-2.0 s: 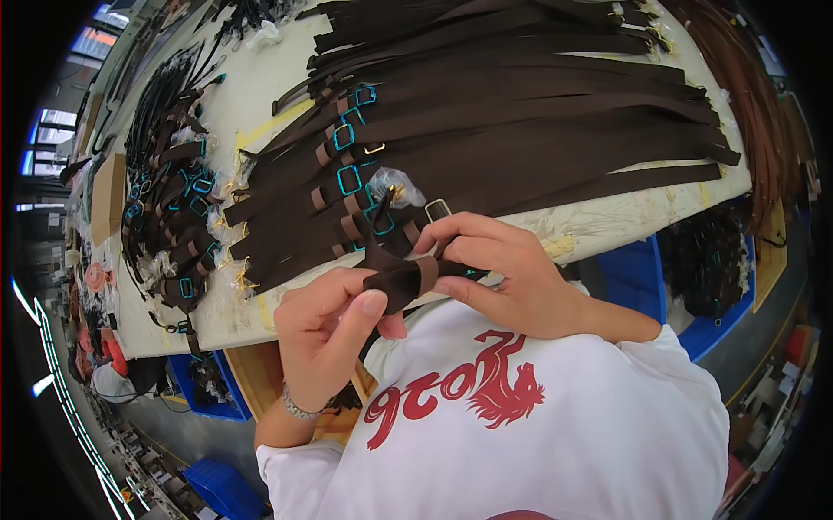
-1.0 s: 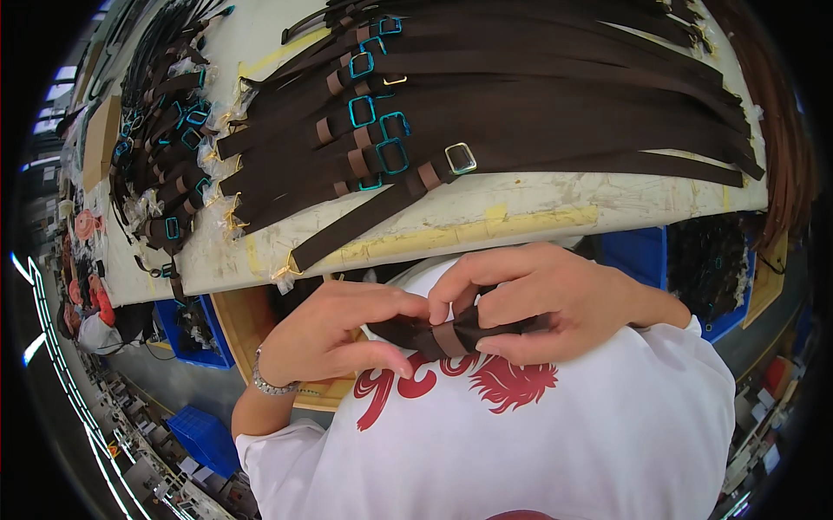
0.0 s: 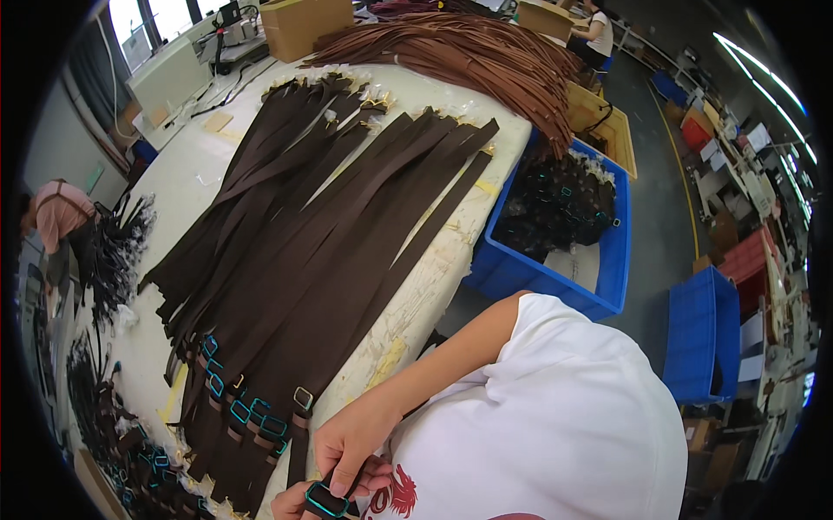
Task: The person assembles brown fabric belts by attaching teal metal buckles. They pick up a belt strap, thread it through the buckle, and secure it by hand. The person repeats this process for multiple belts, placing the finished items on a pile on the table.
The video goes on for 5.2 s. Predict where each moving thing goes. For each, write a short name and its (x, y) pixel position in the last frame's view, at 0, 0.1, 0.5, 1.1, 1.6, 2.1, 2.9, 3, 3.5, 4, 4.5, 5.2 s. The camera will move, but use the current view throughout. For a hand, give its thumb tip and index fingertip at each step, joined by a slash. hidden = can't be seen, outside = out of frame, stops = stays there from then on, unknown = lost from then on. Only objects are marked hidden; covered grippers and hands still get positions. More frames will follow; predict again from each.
brown belt with teal buckle: (332, 499) (331, 494) (355, 475) (345, 460) (370, 464) (392, 435) (297, 426) (294, 426) (275, 398) (287, 398) stops
brown belt with gold buckle: (332, 357) (332, 357) (332, 357) (332, 357) (332, 357) (332, 357) (332, 357) (332, 367) (314, 369) (292, 374) stops
long brown fabric strap: hidden hidden hidden hidden hidden hidden hidden hidden hidden hidden (262, 178) (185, 188)
left hand: (321, 500)/(323, 489) (315, 504)/(297, 469) (348, 492)/(324, 459) (334, 505)/(332, 503) (329, 488)/(344, 499) outside (317, 480)/(272, 459) (306, 480)/(265, 456) (252, 464)/(232, 436) (249, 464)/(232, 437) (252, 466)/(232, 439) (258, 443)/(227, 423)
right hand: (335, 497)/(370, 495) (333, 488)/(369, 487) (332, 482)/(368, 486) (361, 471)/(376, 461) (341, 493)/(356, 499) (532, 257)/(533, 263) (383, 360)/(328, 356) (371, 365)/(321, 363) (339, 334)/(298, 322) (505, 151)/(481, 125) (308, 180)/(290, 166) (209, 168)/(203, 156)

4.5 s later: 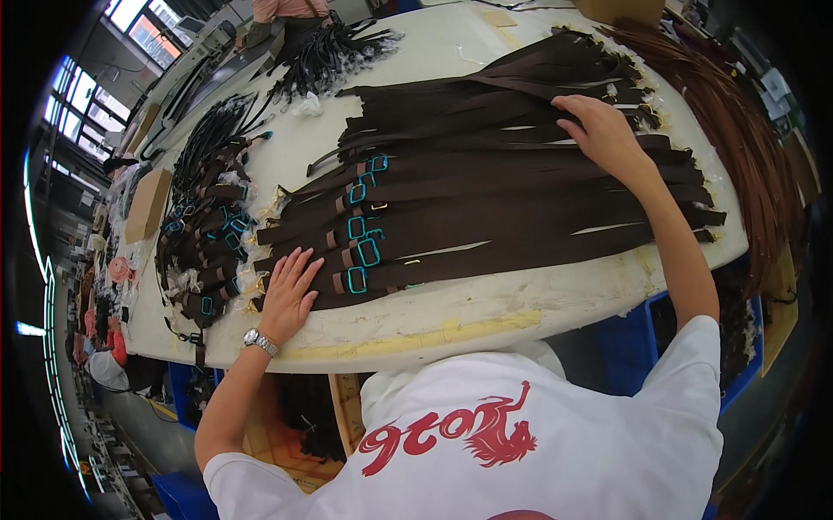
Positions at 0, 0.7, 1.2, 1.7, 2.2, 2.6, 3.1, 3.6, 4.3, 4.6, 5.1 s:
long brown fabric strap: (527, 88) (448, 44) (413, 130) (466, 167) (496, 193) (439, 214) (430, 218) (425, 208) (475, 205) (479, 200) (481, 197)
short brown strap with teal buckle: hidden hidden hidden hidden hidden hidden (229, 187) (249, 243) (327, 277) (317, 283) (327, 283)
left hand: (313, 294)/(320, 261) (345, 284)/(335, 247) (278, 121)/(293, 112) (294, 214)/(301, 209) (376, 234)/(395, 228) (342, 264)/(350, 260) (231, 192)/(233, 181) (250, 247)/(261, 236) (303, 284)/(308, 255) (375, 333)/(367, 281) (393, 341)/(372, 294)
right hand: (566, 121)/(558, 98) (483, 44)/(483, 31) (536, 180)/(544, 179) (707, 144)/(690, 109) (408, 237)/(385, 198) (349, 264)/(333, 261) (380, 314)/(367, 324) (330, 261)/(334, 281) (365, 287)/(380, 290) (375, 305)/(396, 306) (411, 299)/(421, 327)

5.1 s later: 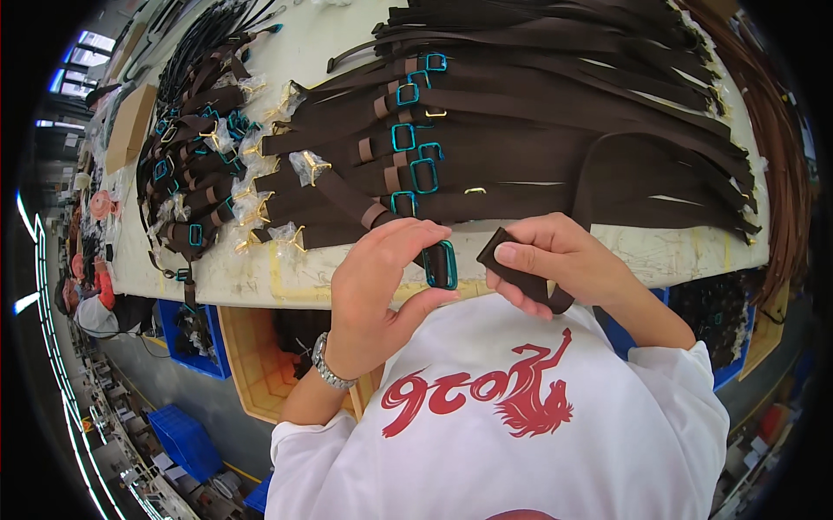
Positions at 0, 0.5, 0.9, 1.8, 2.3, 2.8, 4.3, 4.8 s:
long brown fabric strap: (605, 140) (596, 156) (583, 165) (589, 172) (606, 188) (596, 195) (605, 231) (599, 237)
short brown strap with teal buckle: (374, 214) (390, 241) (402, 269) (400, 264) (465, 252) (458, 249) (551, 276) (551, 272)
left hand: (458, 297)/(443, 236) (462, 327)/(461, 268) (470, 371)/(475, 318) (476, 344)/(468, 291) (440, 264)/(431, 248) (370, 250)/(376, 222) (448, 344)/(436, 346) (436, 345)/(434, 347)
right hand: (497, 249)/(497, 283) (484, 295)/(485, 334) (480, 342)/(486, 365) (484, 316)/(486, 336) (443, 256)/(417, 185) (458, 335)/(419, 283) (476, 344)/(466, 334) (469, 341)/(456, 320)

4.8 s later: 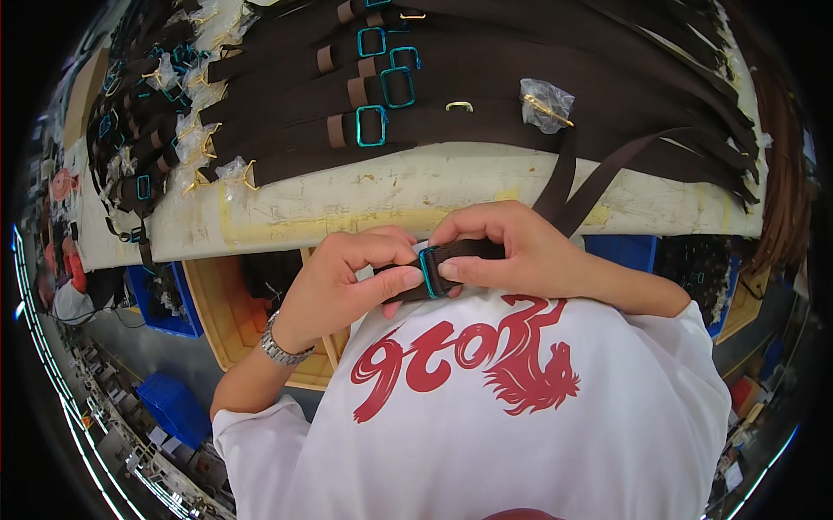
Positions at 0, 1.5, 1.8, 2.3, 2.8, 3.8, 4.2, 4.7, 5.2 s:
long brown fabric strap: (612, 166) (619, 153) (618, 144) (630, 145) (613, 169) (622, 137) (628, 137) (621, 139) (613, 139)
short brown strap with teal buckle: (552, 201) (557, 196) (560, 194) (572, 191) (551, 204) (506, 119) (467, 100) (540, 89) (508, 112)
left hand: (414, 286)/(410, 288) (423, 243)/(428, 259) (434, 248)/(428, 264) (445, 257)/(448, 259) (487, 249)/(483, 235) (429, 189)/(446, 205) (454, 176)/(462, 165) (445, 180)/(463, 171) (471, 191)/(477, 183)
right hand: (453, 281)/(436, 255) (454, 282)/(437, 227) (451, 283)/(433, 229) (469, 283)/(451, 227) (470, 297)/(460, 249) (525, 156)/(484, 115) (529, 134)/(498, 125) (495, 118)/(450, 120) (462, 150)/(467, 157)

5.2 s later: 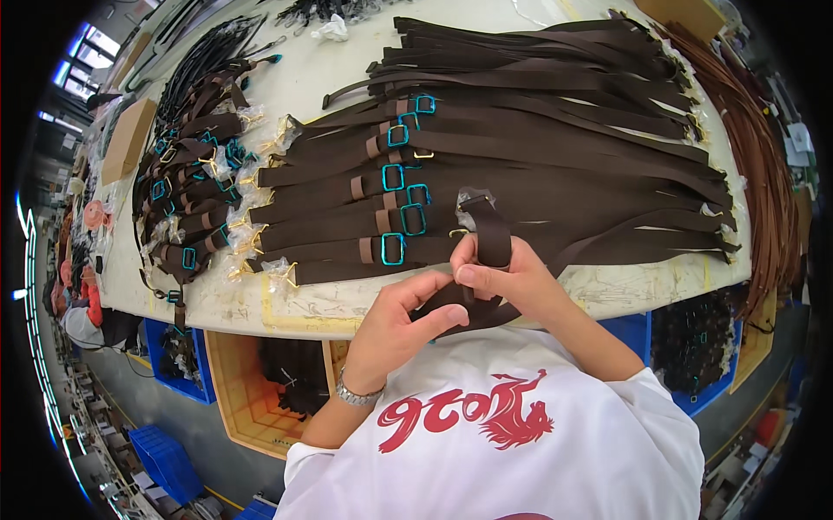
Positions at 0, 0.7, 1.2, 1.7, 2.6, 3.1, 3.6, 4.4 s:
long brown fabric strap: (573, 250) (566, 254) (562, 258) (558, 249) (548, 251) (547, 257) (552, 269) (554, 272)
short brown strap with teal buckle: (492, 240) (482, 268) (472, 273) (473, 265) (415, 312) (417, 343) (416, 370) (439, 365)
left hand: (465, 303)/(471, 296) (466, 298)/(469, 302) (456, 306)/(458, 292) (463, 282)/(450, 292) (386, 299)/(394, 335) (386, 335)/(395, 319) (343, 342)/(327, 342) (446, 408)/(465, 326)
right hand: (458, 273)/(462, 277) (486, 222)/(464, 259) (478, 247)/(447, 280) (478, 261)/(443, 262) (444, 338)/(442, 288) (461, 357)/(465, 338) (516, 383)/(523, 373) (465, 372)/(470, 370)

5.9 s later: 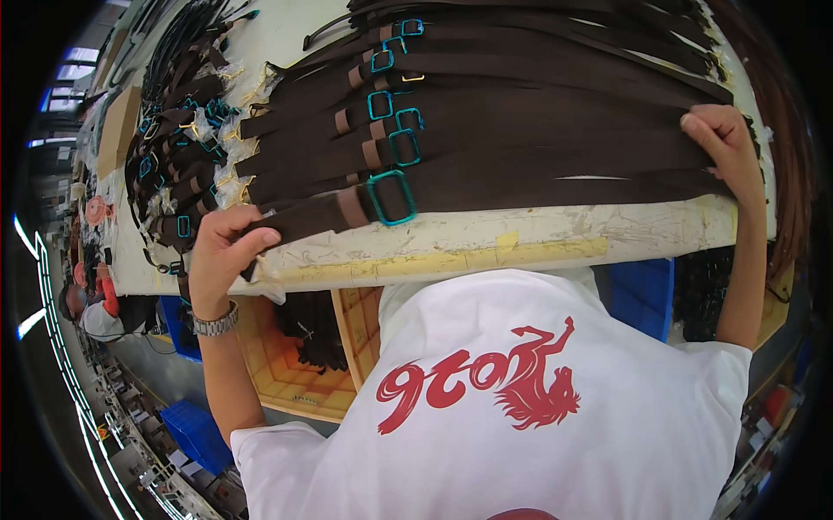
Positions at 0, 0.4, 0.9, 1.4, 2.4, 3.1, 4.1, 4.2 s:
long brown fabric strap: (534, 162) (560, 148) (547, 145) stops
short brown strap with teal buckle: (332, 212) (314, 186) (354, 174) stops
left hand: (273, 235)/(261, 246) (230, 190)/(213, 213) (285, 155)/(281, 151) (305, 158)/(302, 156) (305, 159)/(304, 158) (311, 155)/(309, 152) (305, 154)/(305, 149) (302, 157)/(302, 152)
right hand: (688, 126)/(698, 145) (775, 139)/(780, 133) (677, 200)/(553, 172) (519, 316)/(448, 292) (623, 457)/(558, 416) (692, 491)/(635, 457) (453, 393)/(453, 371) (412, 365)/(420, 349)

